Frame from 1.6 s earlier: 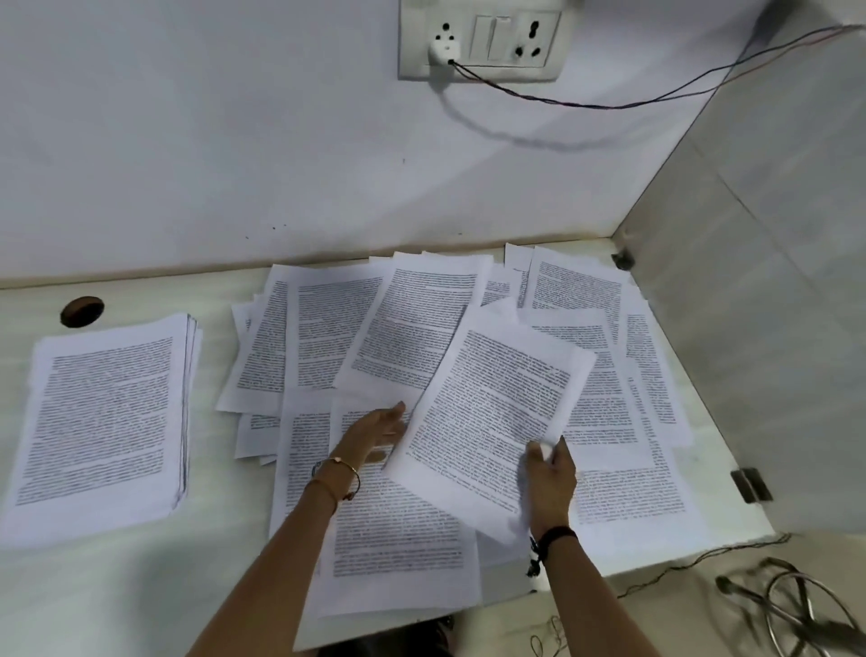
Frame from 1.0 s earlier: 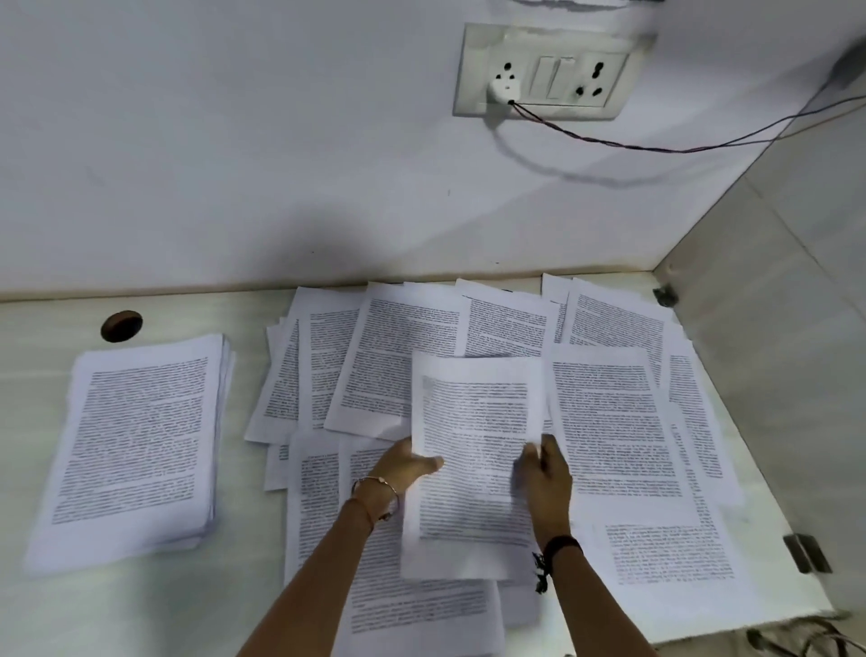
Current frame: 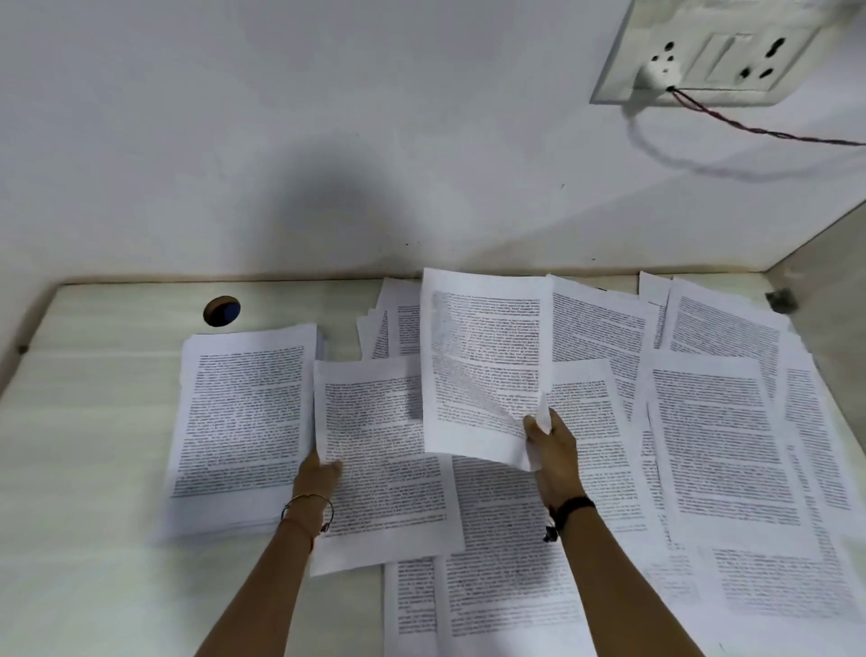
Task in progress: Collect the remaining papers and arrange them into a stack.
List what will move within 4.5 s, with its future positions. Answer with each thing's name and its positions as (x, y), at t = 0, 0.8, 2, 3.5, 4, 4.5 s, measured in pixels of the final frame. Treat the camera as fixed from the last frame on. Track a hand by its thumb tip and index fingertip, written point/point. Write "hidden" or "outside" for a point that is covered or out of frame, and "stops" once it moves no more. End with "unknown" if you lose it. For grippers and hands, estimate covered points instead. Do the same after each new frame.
bunch of printed papers: (384, 461) (369, 459) (370, 522) (452, 565) (411, 420) (393, 369)
printed paper sheet: (487, 366) (448, 422) hidden hidden hidden hidden
printed paper sheet: (511, 549) (511, 549) (544, 455) hidden hidden hidden
left hand: (342, 469)/(329, 448) (326, 482)/(323, 465) (325, 523)/(315, 517) (418, 535)/(399, 510) (369, 421)/(362, 403) (358, 363)/(352, 353)
right hand: (525, 423)/(526, 411) (484, 487)/(480, 471) (596, 465)/(591, 472) (495, 532)/(509, 505) (462, 416)/(470, 402) (467, 366)/(482, 358)

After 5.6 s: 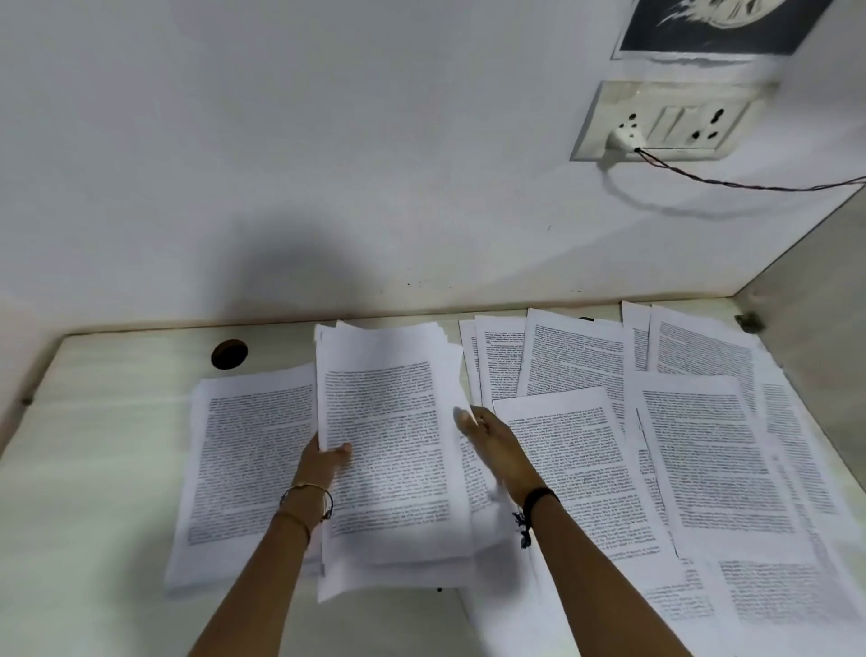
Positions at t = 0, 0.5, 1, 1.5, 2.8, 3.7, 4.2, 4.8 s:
bunch of printed papers: (390, 451) (435, 515) (444, 519) (433, 524) (482, 463) (432, 508) (423, 500) (412, 450)
left hand: (350, 450)/(343, 433) (376, 518)/(370, 509) (394, 507)/(374, 497) (401, 522)/(399, 515) (393, 469)/(388, 486) (376, 493)/(353, 473) (362, 434)/(335, 414) (363, 482)/(364, 492)
right hand: (457, 412)/(452, 410) (490, 486)/(491, 488) (496, 484)/(499, 473) (475, 502)/(473, 463) (565, 472)/(571, 484) (467, 452)/(479, 448) (451, 420)/(457, 398) (484, 461)/(489, 445)

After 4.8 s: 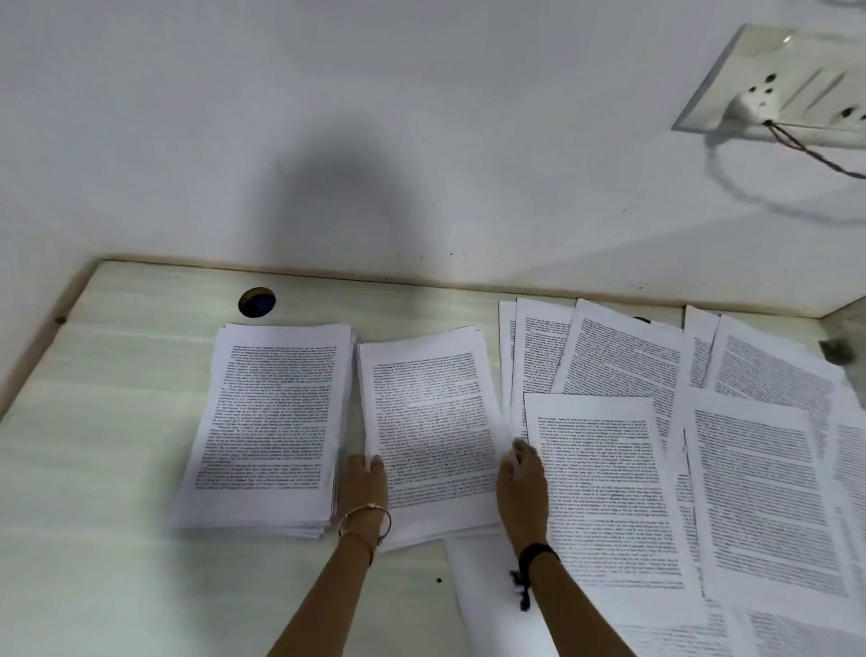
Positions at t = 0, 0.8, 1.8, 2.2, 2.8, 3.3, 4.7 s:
bunch of printed papers: (430, 433) (448, 433) (469, 430) (383, 418) (265, 422) hidden hidden
bunch of printed papers: (606, 501) (606, 501) (606, 501) (606, 501) (606, 501) (606, 501) (479, 519)
left hand: (376, 458)/(374, 468) (413, 510)/(409, 503) (435, 448)/(429, 442) (344, 458)/(330, 430) (205, 470)/(202, 434) (268, 461)/(269, 434) (478, 546)/(443, 539)
right hand: (506, 459)/(513, 442) (503, 489)/(518, 478) (527, 499)/(522, 478) (453, 442)/(450, 439) (327, 450)/(328, 449) (362, 450)/(368, 438) (612, 538)/(604, 501)

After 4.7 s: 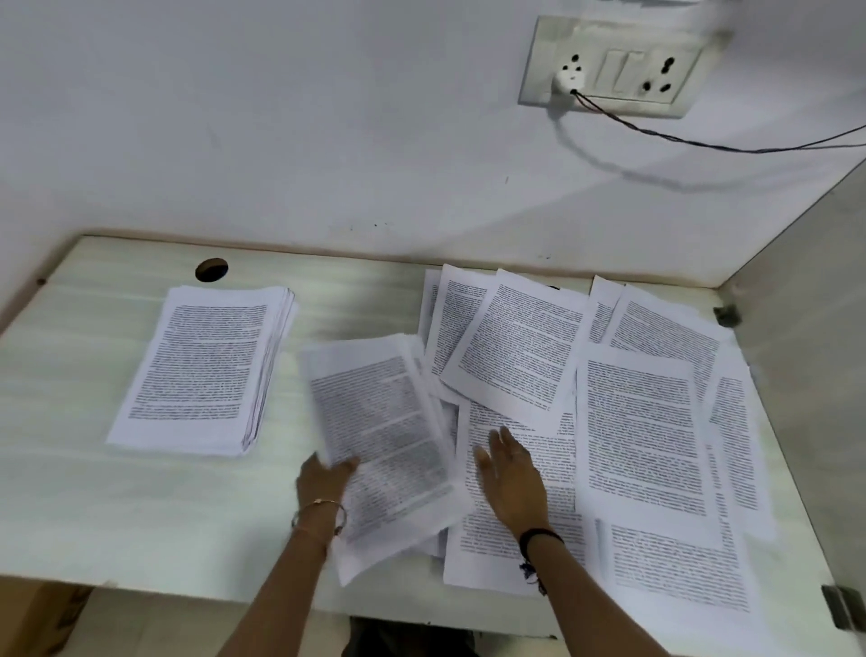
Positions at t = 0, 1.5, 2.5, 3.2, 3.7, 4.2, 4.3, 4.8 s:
bunch of printed papers: (383, 447) (483, 457) (499, 359) (458, 336) (388, 370) (463, 486) (480, 491) (508, 497)
left hand: (368, 456)/(344, 457) (448, 451)/(437, 437) (462, 330)/(454, 297) (442, 316)/(430, 323) (349, 352)/(336, 346) (418, 471)/(408, 465) (430, 469)/(423, 467) (506, 472)/(476, 463)
right hand: (479, 447)/(494, 432) (555, 491)/(550, 481) (536, 367)/(561, 350) (506, 388)/(545, 374) (501, 439)/(520, 411) (552, 477)/(558, 460) (558, 481)/(563, 465) (577, 470)/(563, 478)

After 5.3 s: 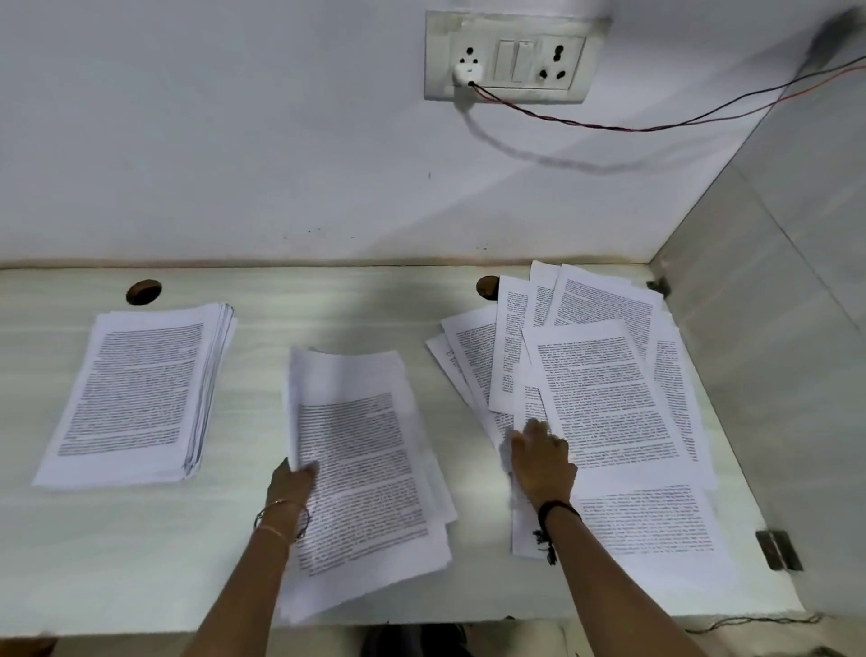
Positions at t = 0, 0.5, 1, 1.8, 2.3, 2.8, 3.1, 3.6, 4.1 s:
bunch of printed papers: (363, 477) (354, 482) (352, 412) (398, 416) (358, 427) (353, 433) (354, 436) (355, 441) (351, 412)
left hand: (322, 466)/(304, 469) (318, 484)/(310, 477) (354, 442)/(334, 434) (312, 446)/(300, 437) (338, 473)/(323, 456) (306, 493)/(291, 486) (306, 508)/(290, 478) (305, 462)/(289, 454) (304, 375)/(282, 364)
right hand: (515, 433)/(531, 432) (427, 450)/(430, 434) (424, 416)/(434, 418) (472, 405)/(490, 408) (424, 430)/(436, 418) (444, 451)/(445, 466) (431, 443)/(443, 463) (405, 415)/(413, 393) (396, 361)/(401, 349)

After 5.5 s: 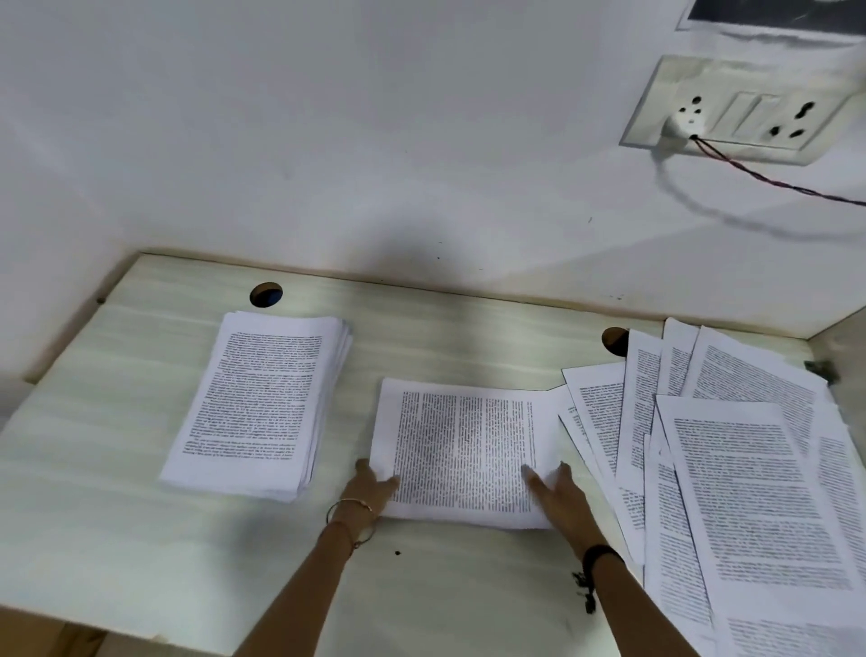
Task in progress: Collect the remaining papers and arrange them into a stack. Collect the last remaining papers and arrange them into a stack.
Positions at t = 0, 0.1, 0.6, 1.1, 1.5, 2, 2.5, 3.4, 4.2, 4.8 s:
thick stack of printed papers: (257, 400) (257, 400) (257, 400) (257, 400) (257, 400) (292, 404) (404, 404) (432, 410) stops
bunch of printed papers: (465, 451) (460, 450) (416, 395) (267, 398) (252, 396) hidden hidden hidden hidden hidden
loose printed papers: (751, 499) (751, 499) (751, 499) (751, 499) (751, 499) (751, 499) (751, 499) (748, 496) (698, 494) (709, 438)
left hand: (393, 473)/(368, 466) (378, 471)/(359, 461) (388, 450)/(379, 420) (190, 421)/(198, 384) (180, 440)/(185, 415) (203, 434)/(209, 407) (331, 432)/(335, 400) (585, 502)/(595, 495) (729, 537)/(701, 524) (693, 446)/(675, 421)
right hand: (530, 468)/(552, 465) (539, 456)/(542, 466) (420, 484)/(428, 454) (323, 431)/(322, 423) (304, 418)/(302, 391) (326, 431)/(340, 401) (449, 463)/(466, 427) (684, 520)/(683, 497) (799, 603)/(816, 557) (786, 498)/(790, 506)

